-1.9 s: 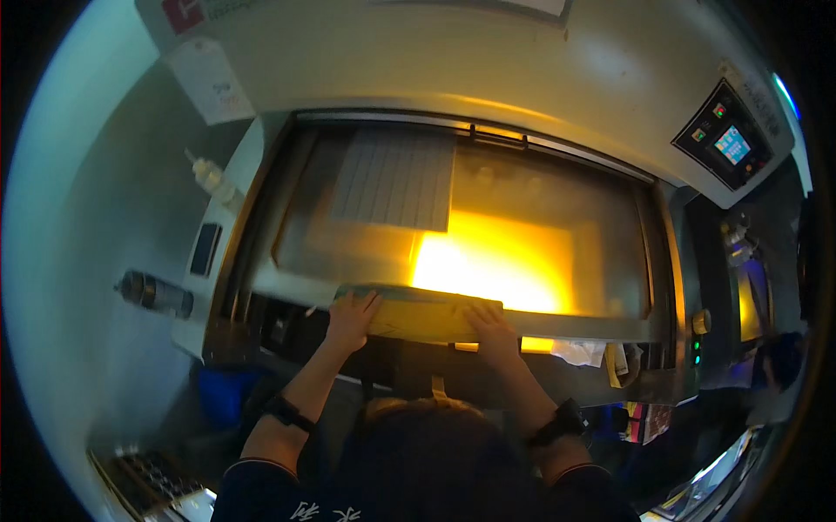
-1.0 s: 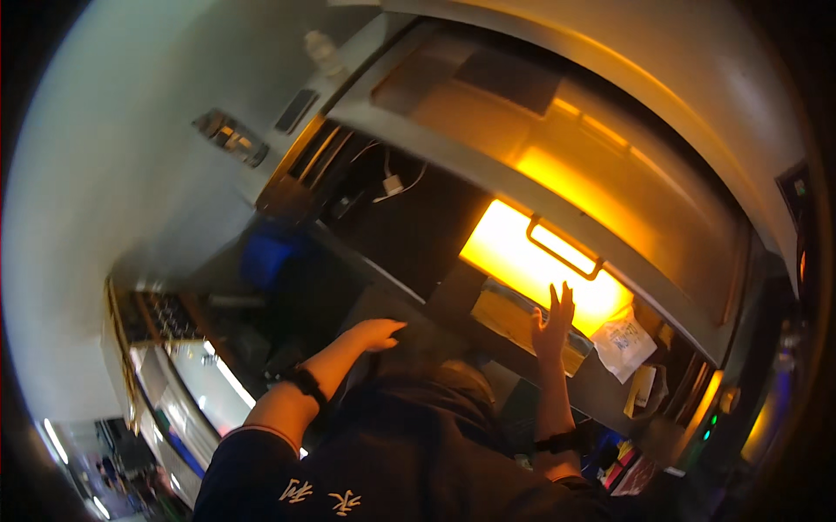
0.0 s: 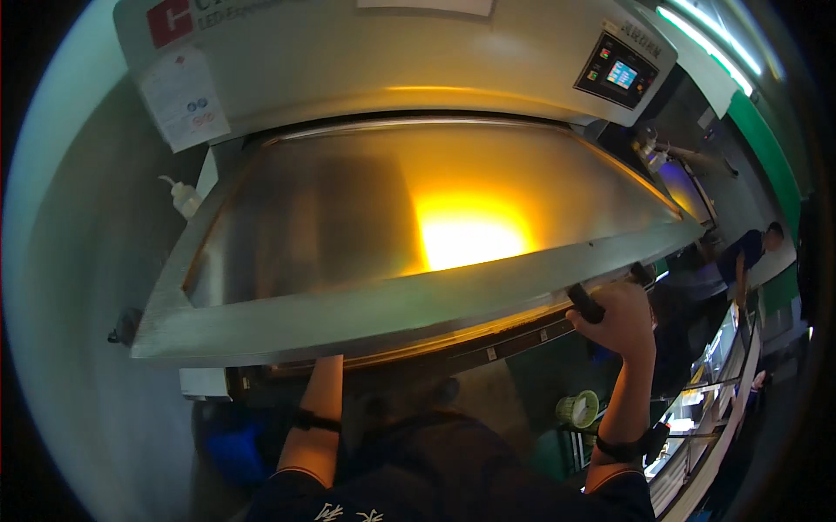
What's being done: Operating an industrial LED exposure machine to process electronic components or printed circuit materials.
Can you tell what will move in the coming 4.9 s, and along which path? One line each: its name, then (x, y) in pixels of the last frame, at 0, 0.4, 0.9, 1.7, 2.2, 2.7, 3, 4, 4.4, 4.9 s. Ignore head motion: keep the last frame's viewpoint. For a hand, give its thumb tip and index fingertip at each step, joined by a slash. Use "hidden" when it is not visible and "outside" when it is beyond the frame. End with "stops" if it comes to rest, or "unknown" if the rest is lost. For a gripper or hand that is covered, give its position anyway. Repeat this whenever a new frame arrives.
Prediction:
dark circuit panel: (333, 222) (343, 222) (354, 222) (392, 280) (551, 460) outside outside outside stops
large patterned circuit panel: hidden hidden hidden hidden outside outside outside outside (475, 391) (375, 299)
upper exposure frame lid with black handle: (425, 222) (479, 172) (459, 104) (534, 106) stops
left hand: (363, 310)/(346, 289) (332, 288)/(299, 273) (311, 286)/(285, 282) (355, 345)/(354, 337) (412, 372)/(413, 391) (423, 469)/(419, 467) (443, 488)/(439, 486) (501, 476)/(509, 469) (379, 377)/(381, 365) (340, 345)/(323, 315)
right hand: (573, 318)/(589, 308) (630, 235)/(631, 219) (630, 109)/(638, 110) (452, 339)/(454, 342) (492, 509)/(484, 501) outside outside outside (485, 513)/(494, 496) (460, 462)/(466, 441)

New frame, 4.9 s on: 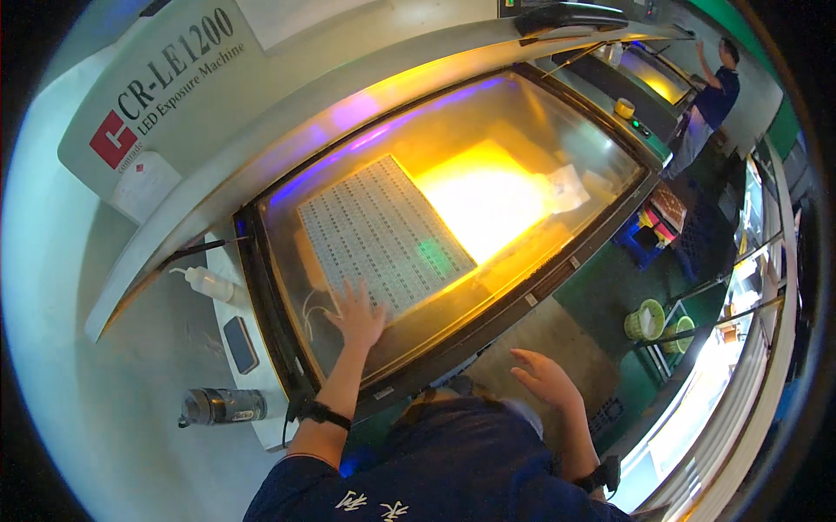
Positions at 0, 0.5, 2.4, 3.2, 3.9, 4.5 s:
large patterned circuit panel: (383, 239) (355, 216) hidden hidden (362, 204) (362, 204)
upper exposure frame lid with black handle: (327, 111) (327, 111) (523, 170) (542, 187) (462, 196) (428, 174)
left hand: (376, 303)/(353, 282) (371, 280)/(358, 260) (498, 101)/(495, 76) (519, 240)/(522, 230) (452, 247)/(443, 220) (432, 262)/(412, 237)
right hand: (516, 373)/(517, 353) (527, 383)/(533, 365) (515, 427)/(526, 413) (491, 493)/(499, 485) (543, 408)/(551, 394) (552, 313)/(550, 306)

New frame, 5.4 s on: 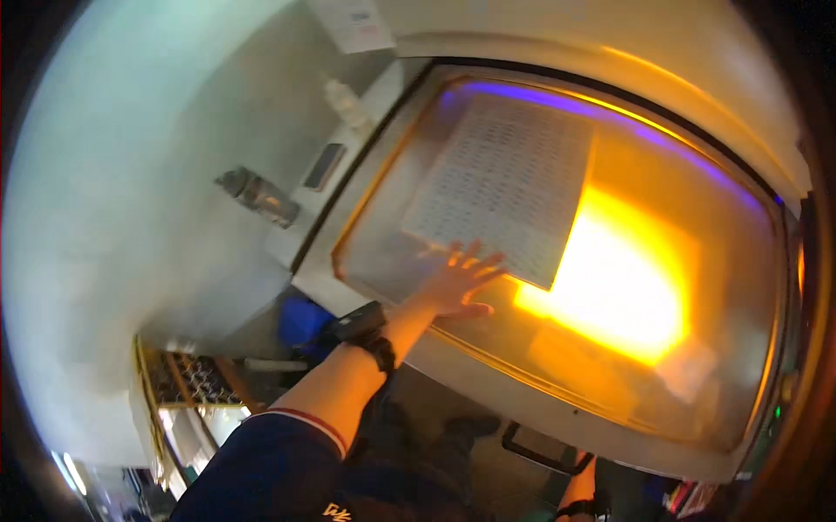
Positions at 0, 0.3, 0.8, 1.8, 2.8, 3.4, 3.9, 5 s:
yellow squeegee: (584, 368) (567, 356) outside (502, 385) (509, 176) (530, 120) (469, 311) (505, 341)
left hand: (495, 316)/(509, 270) (497, 314)/(511, 269) (495, 312)/(507, 268) (452, 376)/(486, 338) (448, 165)/(470, 150) (474, 105)/(491, 92) (388, 327)/(426, 303) (406, 307)/(442, 295)
right hand: (577, 429)/(585, 426) (573, 427)/(583, 424) (506, 517)/(513, 513) (571, 425)/(567, 393) (566, 211)/(560, 187) (577, 130)/(567, 113) (518, 401)/(522, 364) (547, 377)/(550, 349)

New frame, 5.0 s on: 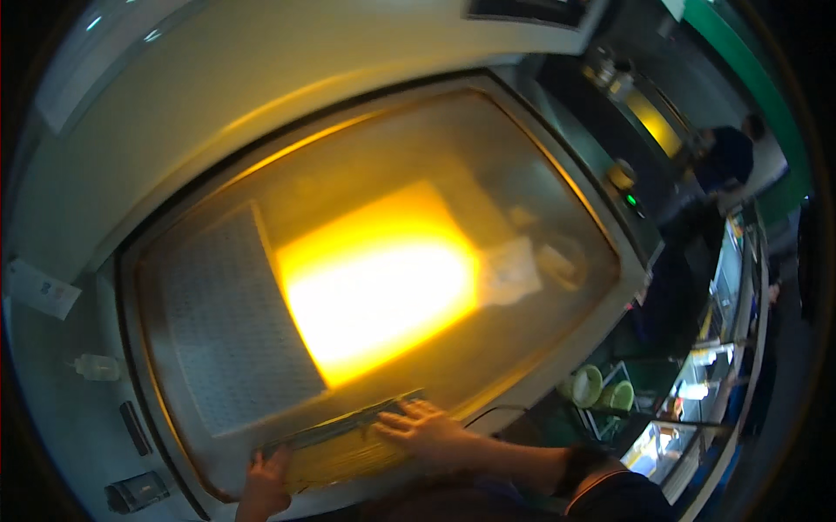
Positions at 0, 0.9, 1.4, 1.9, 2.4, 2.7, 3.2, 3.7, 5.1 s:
yellow squeegee: (346, 445) (406, 409) (351, 462) (242, 236) (249, 260) (309, 391) (407, 392) (419, 370) hidden
lower exposure frame lid with black handle: hidden hidden hidden hidden hidden hidden hidden (333, 224) (271, 353)
left hand: (279, 477)/(285, 447) (354, 480)/(346, 441) (303, 500)/(296, 468) (198, 268)/(200, 250) (206, 297)/(206, 264) (267, 439)/(262, 400) (386, 461)/(363, 444) (359, 505)/(346, 494) (144, 508)/(136, 468)
right hand: (401, 430)/(379, 416) (626, 222)/(639, 206) (418, 453)/(391, 441) (284, 222)/(270, 200) (305, 241)/(284, 229) (371, 388)/(338, 365) (468, 373)/(444, 362) (433, 365)/(420, 345) (311, 444)/(307, 421)

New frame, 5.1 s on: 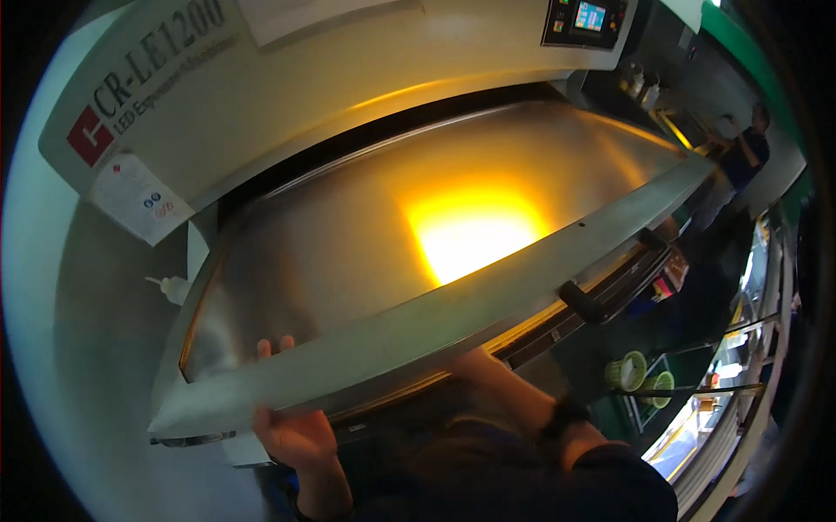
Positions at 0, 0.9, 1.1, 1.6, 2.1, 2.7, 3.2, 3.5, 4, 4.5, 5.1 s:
large patterned circuit panel: hidden (426, 290) (452, 321) (621, 493) outside outside outside hidden hidden hidden hidden
small grid-patterned circuit panel: hidden hidden hidden hidden hidden outside (581, 432) (396, 319) (368, 290) (365, 275) (361, 259)
lower exposure frame lid with black handle: (425, 241) (510, 165) (493, 165) (656, 179) (656, 179) (656, 179) (656, 179) (656, 179) (656, 179) (393, 219) (427, 246)
left hand: (248, 401)/(253, 352) (165, 320)/(183, 276) (191, 308)/(215, 270) (398, 355)/(395, 335) (454, 444)/(462, 429) outside (500, 434)/(508, 425) (373, 354)/(374, 343) (384, 343)/(368, 318) (402, 356)/(378, 334) (391, 436)/(392, 429)
right hand: (422, 357)/(422, 332) (454, 317)/(473, 306) (473, 351)/(480, 347) (536, 514)/(533, 504) outside outside outside (500, 489)/(503, 478) (554, 366)/(562, 333) (617, 254)/(635, 237) (541, 382)/(548, 368)

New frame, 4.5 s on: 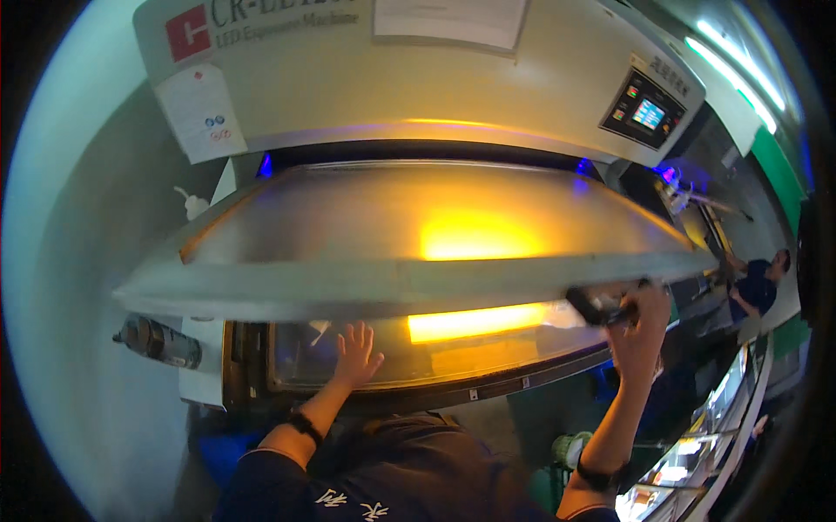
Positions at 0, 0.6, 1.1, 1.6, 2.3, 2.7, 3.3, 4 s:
lower exposure frame lid with black handle: (431, 228) (436, 271) (458, 278) stops
left hand: (383, 356)/(368, 329) (347, 424)/(349, 419) (387, 344)/(378, 320) (380, 342)/(368, 315) (482, 381)/(473, 359) (479, 389)/(471, 367) (476, 392)/(471, 369) (485, 374)/(471, 352)
right hand: (611, 314)/(629, 304) (497, 428)/(507, 418) (487, 438)/(494, 425) (465, 488)/(469, 479) (497, 448)/(493, 438) (511, 382)/(519, 371) (501, 392)/(501, 385) (597, 443)/(598, 436)

